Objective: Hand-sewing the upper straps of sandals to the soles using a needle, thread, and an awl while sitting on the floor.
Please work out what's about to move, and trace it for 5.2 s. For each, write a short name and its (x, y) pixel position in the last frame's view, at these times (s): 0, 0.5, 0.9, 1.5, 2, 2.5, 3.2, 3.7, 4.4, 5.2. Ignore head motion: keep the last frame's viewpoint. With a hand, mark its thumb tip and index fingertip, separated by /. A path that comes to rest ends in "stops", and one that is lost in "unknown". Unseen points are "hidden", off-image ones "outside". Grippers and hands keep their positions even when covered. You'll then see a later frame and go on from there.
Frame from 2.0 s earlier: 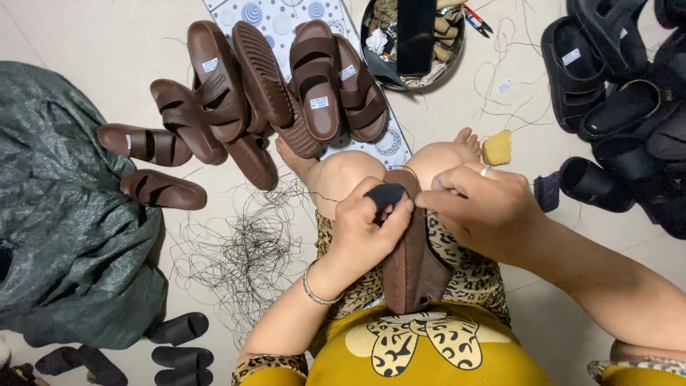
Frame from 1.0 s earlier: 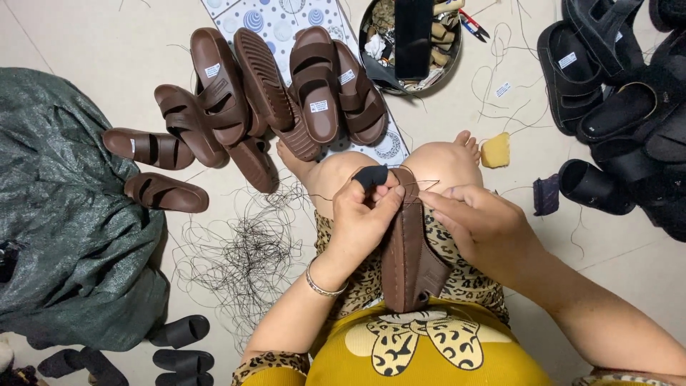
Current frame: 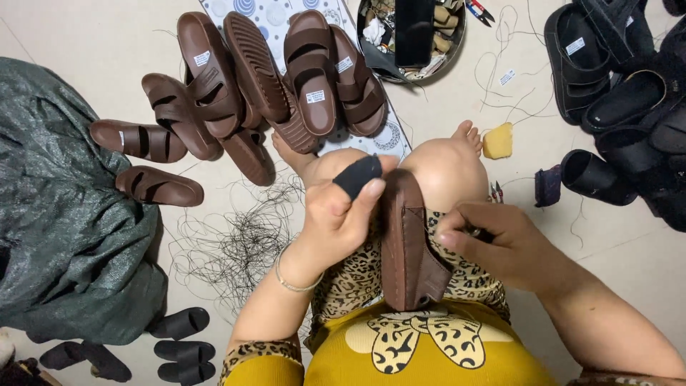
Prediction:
brown sandal: (407, 244) (407, 244) (407, 244) (407, 244) (407, 244) (407, 244) (407, 244) (414, 267) (385, 290) (389, 270)
wooden-handled awl: (482, 235) (485, 229) (452, 231) (450, 226) (548, 189) hidden hidden (524, 217) (428, 234) (472, 212)
red-handled thread snips: (496, 194) (496, 194) (496, 194) (496, 194) (496, 194) (489, 194) (484, 195) (516, 169) (401, 199) (439, 176)
dark thread strand: (413, 212) (368, 176) (365, 167) (361, 183) (353, 191) (318, 216) (325, 209) (319, 206) (309, 200) hidden
left hand: (379, 178)/(391, 158) (342, 133)/(355, 112) (319, 79)/(345, 76) (306, 75)/(328, 80) (251, 127)/(258, 134) (262, 226)/(267, 226) (283, 219)/(286, 214) (419, 216)/(412, 213) (363, 226)/(368, 227) (373, 283)/(376, 290)
right hand: (443, 234)/(436, 244) (442, 243)/(438, 236) (413, 245)/(425, 207) (421, 223)/(419, 233) (563, 151)/(567, 127) (502, 162)/(497, 159) (485, 200)/(503, 195) (517, 189)/(517, 167) (396, 232)/(401, 214) (438, 205)/(436, 182)

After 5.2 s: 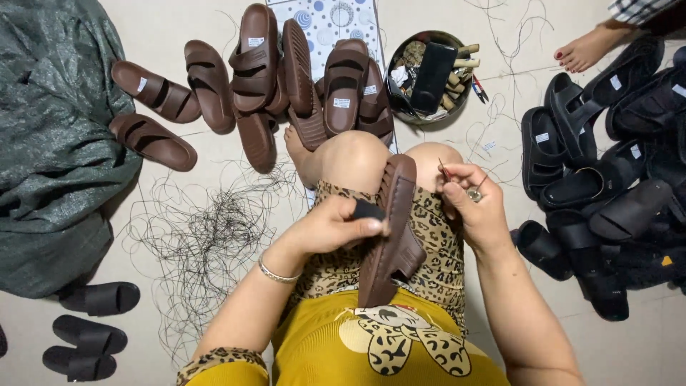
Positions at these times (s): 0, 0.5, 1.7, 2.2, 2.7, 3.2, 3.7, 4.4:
brown sandal: (391, 234) (393, 233) (397, 228) (392, 226) (396, 203) (406, 200) (412, 187) (415, 182)
wooden-handled awl: (473, 196) (475, 192) hidden (447, 251) (475, 260) (474, 267) (433, 246) (435, 265)
red-handled thread snips: (445, 175) (451, 167) hidden (440, 193) (481, 230) hidden hidden hidden
left hand: (389, 221)/(384, 235) (390, 198)/(362, 218) (369, 149)/(374, 169) (427, 190)/(398, 160) (391, 265)/(382, 235) (413, 271)/(394, 206) (417, 276)/(402, 223) (405, 275)/(405, 215)
right hand: (448, 183)/(447, 169) (455, 174)/(449, 162) (444, 155)/(447, 148) (450, 200)/(435, 185) (477, 228)/(480, 228) (467, 237)/(450, 218) (421, 245)/(417, 224) (453, 291)/(422, 261)

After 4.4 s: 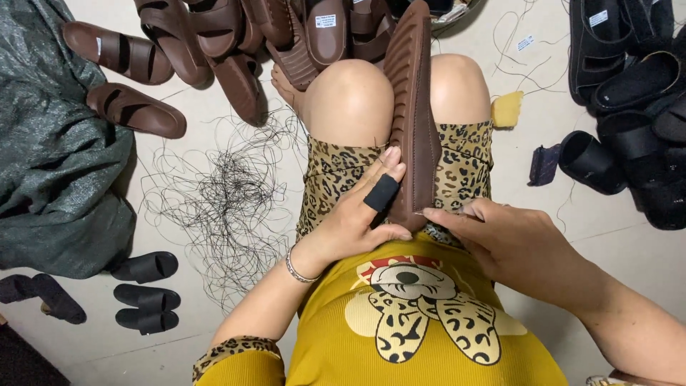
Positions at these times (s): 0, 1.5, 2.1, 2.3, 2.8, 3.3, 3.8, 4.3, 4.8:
wooden-handled awl: (450, 214) (467, 237) stops
long dark thread strand: hidden hidden hidden hidden hidden hidden (261, 140) (220, 235) (185, 244)
left hand: (411, 236)/(404, 166) (300, 235)/(322, 228) (163, 299)/(194, 290) (155, 307)/(188, 289) (225, 151)/(225, 144) (285, 108)/(282, 76) (257, 123)/(250, 127) (199, 257)/(211, 223) (60, 286)/(42, 243)
right hand: (473, 243)/(433, 213) (470, 208)/(456, 205) (359, 266)/(368, 272) (376, 229)/(369, 218) (568, 165)/(562, 145) (520, 177)/(519, 166) (484, 172)/(485, 161) (242, 235)/(219, 184) (265, 224)/(255, 212)

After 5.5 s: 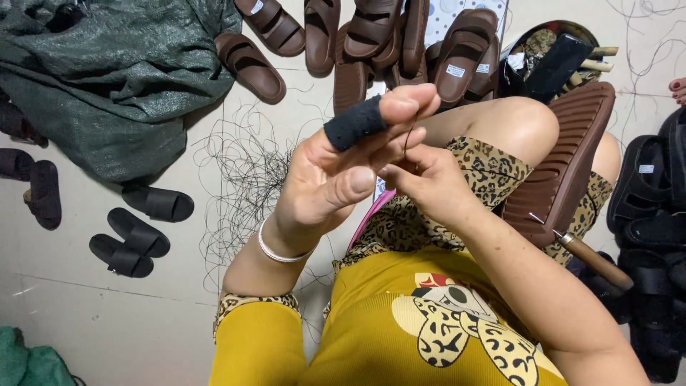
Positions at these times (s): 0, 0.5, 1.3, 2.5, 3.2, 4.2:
wooden-handled awl: (592, 258) (592, 258) hidden (562, 240) hidden (545, 250)
long dark thread strand: (407, 142) (387, 164) (394, 192) (526, 234) hidden hidden
left hand: (369, 178)/(407, 110) (375, 182)/(372, 175) (195, 110)/(216, 104) (520, 243)/(493, 248) (407, 144)/(409, 130) (516, 243)/(535, 184)
right hand: (380, 169)/(380, 170) (404, 158)/(399, 153) (552, 241)/(536, 239) (547, 241)/(549, 231) outside (558, 283)/(533, 238)

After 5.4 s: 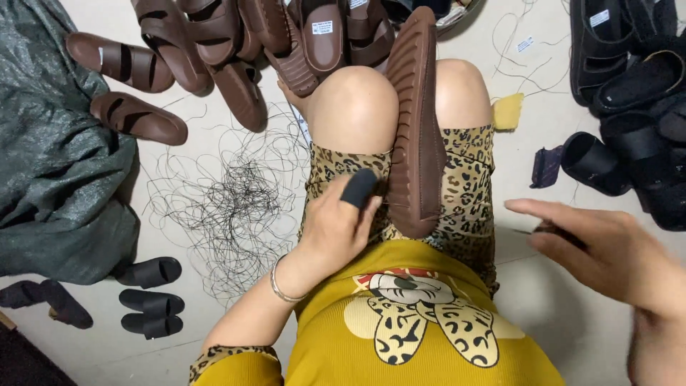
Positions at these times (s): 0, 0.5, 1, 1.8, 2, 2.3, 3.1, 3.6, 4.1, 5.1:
wooden-handled awl: (555, 232) hidden hidden hidden (507, 191) (488, 195) (440, 206) (451, 201) (500, 207) hidden
long dark thread strand: (384, 209) (443, 248) (381, 234) (350, 162) hidden hidden hidden hidden (387, 201) (360, 196)
left hand: (384, 201)/(380, 193) (426, 271)/(404, 279) (369, 245)/(338, 259) (248, 72)/(268, 72) (257, 91)/(271, 110) (336, 161)/(331, 125) (419, 225)/(404, 160) (363, 231)/(378, 223) (373, 188)/(367, 163) (280, 155)/(283, 171)
right hand: (529, 235)/(509, 209) (460, 240)/(436, 244) outside (489, 169)/(475, 215) (498, 150)/(495, 146) (475, 219)/(449, 190) (444, 220)/(431, 197) (436, 212)/(432, 182) (485, 211)/(464, 203) unknown

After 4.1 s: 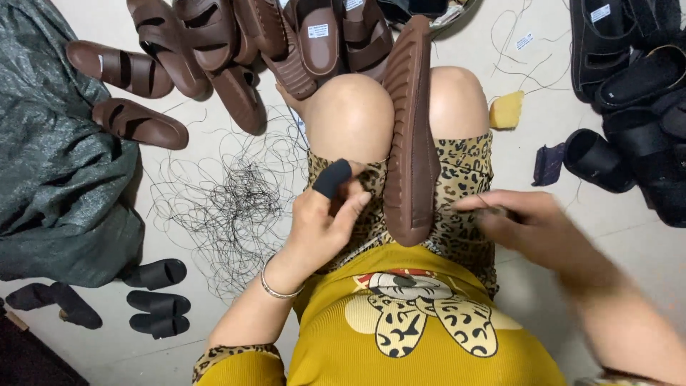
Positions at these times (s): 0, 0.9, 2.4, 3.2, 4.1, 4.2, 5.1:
wooden-handled awl: (495, 212) hidden hidden (442, 203) (444, 198) (439, 203) (477, 196)
long dark thread strand: (381, 209) (355, 203) hidden hidden hidden (391, 201) (388, 197)
left hand: (366, 196)/(360, 171) (274, 164)/(278, 180) (237, 141)/(235, 135) (408, 228)/(403, 148) (376, 234)/(389, 220) (383, 211)/(391, 207) (373, 196)/(375, 173)

